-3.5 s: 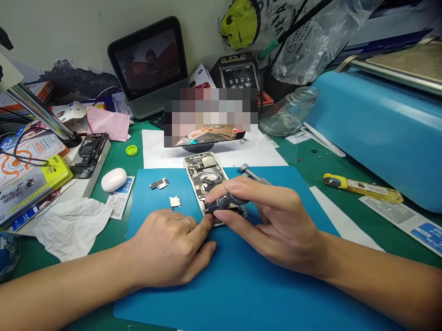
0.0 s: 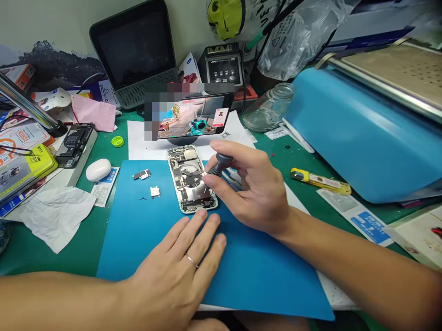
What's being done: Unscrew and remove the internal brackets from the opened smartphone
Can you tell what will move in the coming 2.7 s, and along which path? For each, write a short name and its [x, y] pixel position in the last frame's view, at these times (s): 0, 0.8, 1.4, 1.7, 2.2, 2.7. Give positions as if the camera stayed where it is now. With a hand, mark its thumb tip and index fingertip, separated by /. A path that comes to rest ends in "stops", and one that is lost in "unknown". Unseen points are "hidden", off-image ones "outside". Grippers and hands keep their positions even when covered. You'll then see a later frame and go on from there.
dark gray precision screwdriver: [218, 166] [229, 169] [229, 147] [228, 141] [228, 143] [231, 183]
left hand: [231, 330]/[224, 238] [226, 318]/[212, 228] [222, 312]/[213, 225] [226, 318]/[215, 225] [221, 313]/[212, 223] [206, 275]/[210, 226]
right hand: [204, 179]/[211, 144] [220, 174]/[229, 136] [216, 160]/[211, 133] [212, 155]/[212, 125] [218, 151]/[212, 124] [231, 176]/[250, 133]

